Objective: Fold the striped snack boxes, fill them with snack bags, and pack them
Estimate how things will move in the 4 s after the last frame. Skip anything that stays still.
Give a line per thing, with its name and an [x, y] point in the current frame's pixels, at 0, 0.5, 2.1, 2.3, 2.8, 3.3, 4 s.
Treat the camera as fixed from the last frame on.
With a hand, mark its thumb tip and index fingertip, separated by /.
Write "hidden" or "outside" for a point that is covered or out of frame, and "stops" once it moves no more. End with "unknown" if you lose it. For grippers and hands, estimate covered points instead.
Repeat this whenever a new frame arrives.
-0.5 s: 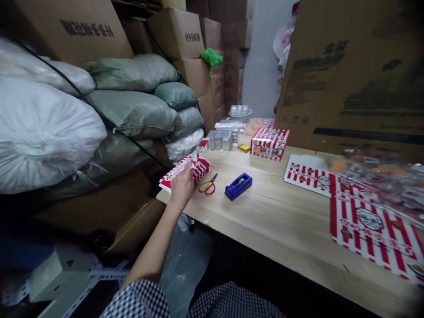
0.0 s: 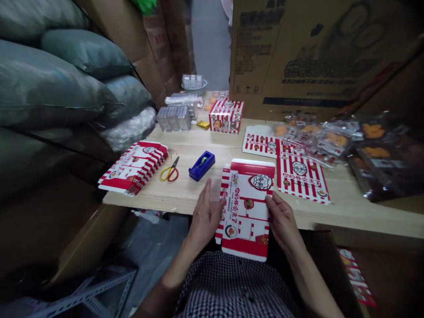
red and white striped snack box: [246, 208] [247, 222] [245, 210] [244, 207] [241, 219] [244, 221] [240, 226]
left hand: [224, 203]/[215, 181] [253, 220]/[246, 202] [242, 211]/[233, 191] [242, 207]/[235, 194] [228, 199]/[231, 191] [226, 202]/[217, 179] [226, 196]/[221, 183]
right hand: [265, 196]/[258, 186] [258, 206]/[258, 191] [256, 206]/[261, 187] [252, 205]/[263, 188] [247, 210]/[255, 188] [259, 207]/[264, 182] [260, 205]/[267, 183]

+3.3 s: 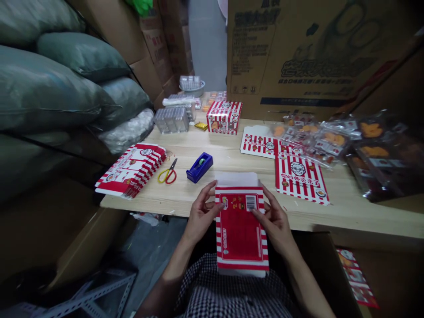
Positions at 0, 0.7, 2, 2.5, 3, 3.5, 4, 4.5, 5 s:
red and white striped snack box: [240, 224] [236, 230] [234, 242] [237, 245] [238, 244] [239, 246] [239, 243] [240, 248] [238, 244]
left hand: [222, 205]/[214, 182] [222, 199]/[218, 185] [223, 206]/[226, 196] [226, 207]/[231, 201] [227, 208]/[233, 205] [232, 211]/[236, 206] [233, 206]/[236, 207] [230, 219]/[238, 208] [227, 212]/[231, 203]
right hand: [255, 210]/[261, 184] [256, 208]/[264, 185] [246, 207]/[243, 203] [245, 208]/[240, 203] [245, 209]/[240, 206] [247, 213]/[240, 207] [246, 207]/[240, 205] [251, 219]/[243, 211] [250, 216]/[247, 210]

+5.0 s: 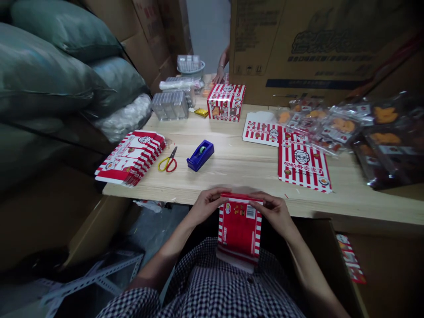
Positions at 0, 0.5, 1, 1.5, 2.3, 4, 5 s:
red and white striped snack box: [239, 230] [229, 206] [239, 210] [249, 185] [245, 174] [233, 183] [234, 187]
clear plastic snack bag: hidden hidden hidden hidden hidden [334, 130] [210, 183]
left hand: [228, 199]/[233, 191] [226, 170]/[229, 164] [196, 158]/[194, 162] [189, 166]/[187, 170] [242, 172]/[223, 150] [214, 178]/[217, 169] [205, 198]/[208, 187]
right hand: [252, 203]/[249, 198] [248, 181]/[244, 176] [262, 190]/[261, 184] [281, 182]/[286, 173] [256, 187]/[250, 172] [346, 127]/[344, 126] [248, 186]/[240, 172]

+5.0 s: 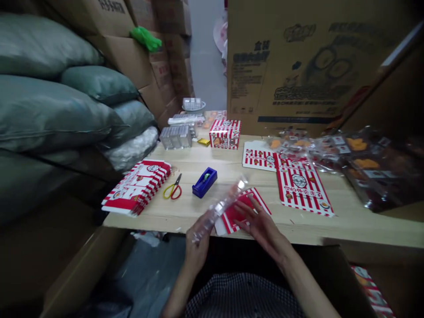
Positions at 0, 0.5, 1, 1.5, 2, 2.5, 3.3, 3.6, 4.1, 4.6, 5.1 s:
red and white striped snack box: [242, 212] [242, 212] [239, 209] [244, 221] [243, 224] [242, 230] [239, 225] [238, 220] [239, 210] [257, 201] [254, 204]
clear plastic snack bag: [219, 209] [212, 227] [187, 233] [199, 221] [197, 221] [197, 220] [210, 222] [208, 215] [229, 193] [256, 198] [253, 196]
left hand: [214, 225]/[216, 213] [199, 236]/[197, 225] [178, 231]/[176, 224] [192, 215]/[189, 205] [187, 216]/[185, 203] [187, 219]/[182, 210] [206, 218]/[202, 207] [198, 213]/[200, 205] [238, 218]/[232, 194] [249, 207]/[245, 183] [242, 192]/[247, 188]
right hand: [255, 211]/[246, 197] [234, 219]/[230, 206] [247, 230]/[224, 199] [249, 241]/[229, 209] [244, 244]/[227, 213] [235, 245]/[227, 209] [237, 243]/[227, 207] [232, 239]/[227, 203] [230, 224]/[249, 192] [279, 197]/[269, 189] [271, 196]/[271, 194]

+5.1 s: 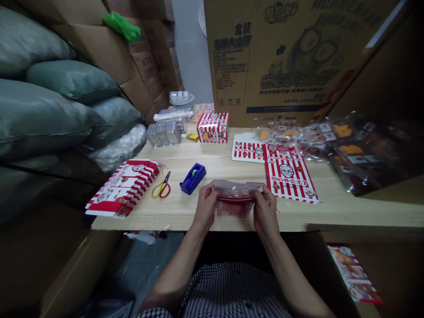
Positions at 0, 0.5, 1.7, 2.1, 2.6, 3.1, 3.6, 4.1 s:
red and white striped snack box: [235, 199] [233, 198] [234, 259] [234, 255] [232, 258] [233, 256] [233, 256] [233, 262]
left hand: [224, 188]/[230, 183] [221, 191]/[226, 183] [219, 226]/[222, 220] [223, 225]/[227, 220] [225, 222]/[228, 224] [227, 219]/[230, 220] [225, 223]/[234, 222] [224, 234]/[231, 224]
right hand: [252, 190]/[253, 188] [251, 187]/[251, 186] [247, 225]/[244, 222] [245, 223]/[239, 218] [242, 224]/[235, 223] [238, 220]/[234, 218] [239, 222]/[233, 221] [245, 236]/[235, 225]

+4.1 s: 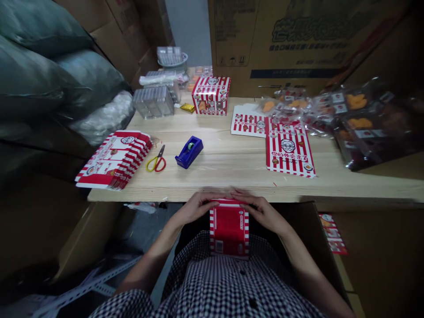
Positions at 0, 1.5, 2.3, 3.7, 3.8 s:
red and white striped snack box: [229, 229] [229, 180] [227, 177] [289, 194] [311, 203]
left hand: [220, 205]/[228, 196] [179, 163]/[177, 167] [224, 173]/[207, 157] unknown
right hand: [242, 206]/[232, 197] [251, 173]/[249, 163] [235, 185]/[232, 167] [320, 222]/[322, 209] [345, 232]/[344, 221]

